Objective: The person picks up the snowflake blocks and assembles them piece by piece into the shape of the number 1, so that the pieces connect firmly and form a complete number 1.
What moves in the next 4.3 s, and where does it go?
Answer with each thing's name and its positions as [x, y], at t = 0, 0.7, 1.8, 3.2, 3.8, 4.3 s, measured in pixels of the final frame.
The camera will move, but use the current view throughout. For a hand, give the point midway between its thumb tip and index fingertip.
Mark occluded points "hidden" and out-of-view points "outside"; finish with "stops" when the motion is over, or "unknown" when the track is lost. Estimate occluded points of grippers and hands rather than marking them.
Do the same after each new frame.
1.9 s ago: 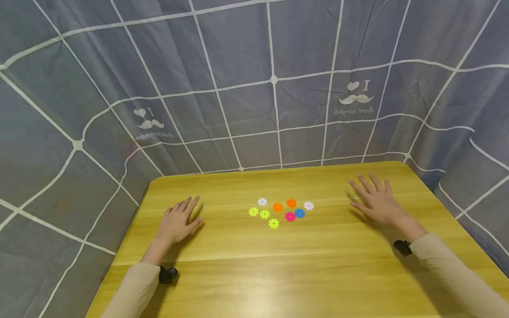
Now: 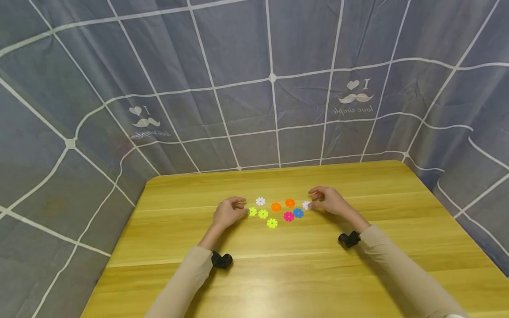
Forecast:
neon yellow snowflake block: [252, 212] [252, 210] [250, 211] [252, 205] [258, 204] [265, 204]
white snowflake block: [307, 206] [306, 206] [308, 204] [308, 203] [302, 199] [293, 202]
left hand: [245, 205] [250, 209] [250, 211] [252, 207] [257, 204] [263, 204]
right hand: [307, 200] [303, 204] [304, 206] [304, 201] [300, 199] [292, 201]

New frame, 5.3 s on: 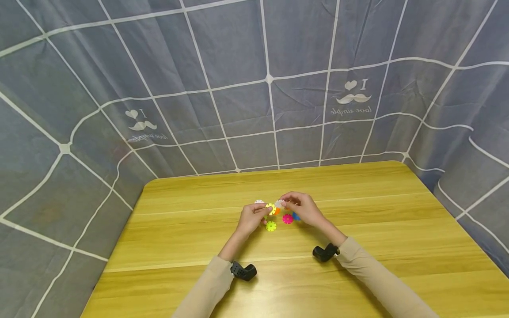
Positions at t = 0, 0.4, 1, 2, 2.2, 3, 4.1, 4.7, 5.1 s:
neon yellow snowflake block: [271, 208] [272, 208] [273, 209] [275, 211] [275, 212] [276, 212] [269, 209] [262, 211] [253, 210]
white snowflake block: [280, 204] [280, 205] [281, 205] [282, 208] [283, 209] [281, 207] [277, 208] [272, 208] [261, 207]
left hand: [268, 208] [269, 208] [272, 208] [274, 212] [274, 212] [275, 211] [274, 209] [269, 209] [258, 206]

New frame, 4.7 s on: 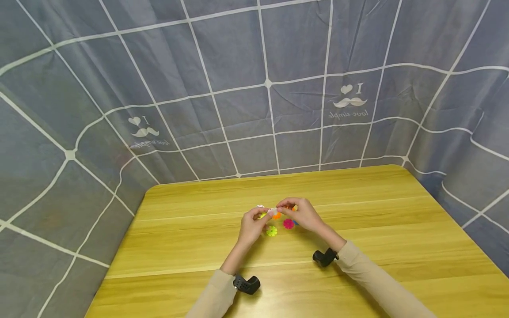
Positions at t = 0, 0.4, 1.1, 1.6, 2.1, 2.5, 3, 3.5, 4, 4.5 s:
neon yellow snowflake block: [262, 215] [253, 214] [245, 218] [246, 223] [247, 225] [249, 224] [250, 223] hidden hidden hidden
white snowflake block: [272, 212] [261, 211] [250, 212] [247, 214] [249, 215] [251, 215] [253, 214] [257, 212] stops
left hand: [269, 213] [258, 210] [249, 213] [246, 216] [248, 218] [250, 217] [251, 216] [254, 214] [256, 215] [260, 215]
right hand: [275, 210] [274, 206] [263, 205] [258, 207] [256, 208] [258, 209] [261, 208] [262, 203] [266, 202] [267, 203]

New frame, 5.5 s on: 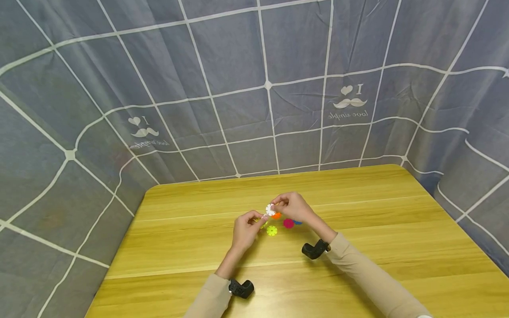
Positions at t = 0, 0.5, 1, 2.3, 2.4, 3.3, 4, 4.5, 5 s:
neon yellow snowflake block: hidden hidden hidden [265, 224] [264, 223] [264, 220] [260, 222] [252, 224] [251, 223]
white snowflake block: [270, 209] [273, 210] [276, 211] [281, 212] [280, 212] [277, 210] [272, 212] [265, 213] [264, 213]
right hand: [269, 208] [273, 209] [276, 210] [280, 211] [280, 211] [276, 207] [279, 208] [294, 213] [297, 218]

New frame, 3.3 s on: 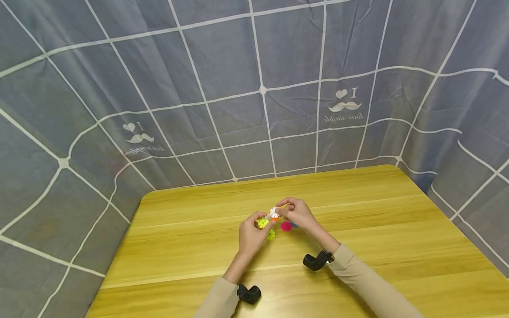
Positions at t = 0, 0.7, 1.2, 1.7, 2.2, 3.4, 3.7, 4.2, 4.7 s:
neon yellow snowflake block: [262, 223] [257, 225] [249, 227] [248, 226] [249, 228] hidden hidden hidden hidden
white snowflake block: [268, 218] [263, 218] [254, 220] [253, 220] [254, 220] [254, 225] [254, 225] hidden hidden
white snowflake block: [274, 213] [270, 215] [262, 216] [261, 216] [260, 217] [261, 219] [262, 219] [264, 219] [266, 221]
blue snowflake block: [294, 225] [294, 225] [294, 225] [295, 223] [295, 222] [291, 216] [285, 212] [277, 212] [274, 212]
left hand: [270, 219] [267, 217] [260, 218] [259, 218] [259, 219] [261, 221] [261, 222] [263, 223] [266, 223]
right hand: [273, 210] [276, 211] [291, 215] [294, 221] [293, 224] [288, 213] [284, 211] [276, 210] [272, 210]

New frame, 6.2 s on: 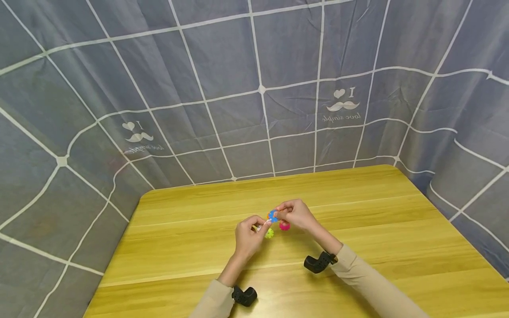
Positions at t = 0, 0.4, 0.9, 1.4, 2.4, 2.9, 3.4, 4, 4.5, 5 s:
white snowflake block: [258, 228] [260, 229] hidden hidden [256, 229] [250, 227] [245, 222] stops
white snowflake block: [268, 222] [269, 222] [268, 221] [266, 221] [264, 225] [255, 224] [249, 218] stops
blue snowflake block: [274, 216] [275, 217] [273, 217] [271, 216] [270, 222] [261, 219] [254, 215] stops
left hand: [267, 226] [268, 226] [267, 223] [264, 223] [266, 224] [259, 223] [252, 219] stops
right hand: [273, 214] [273, 216] [273, 216] [271, 216] [269, 218] [268, 216] [270, 222] [265, 231] [264, 234] [265, 235]

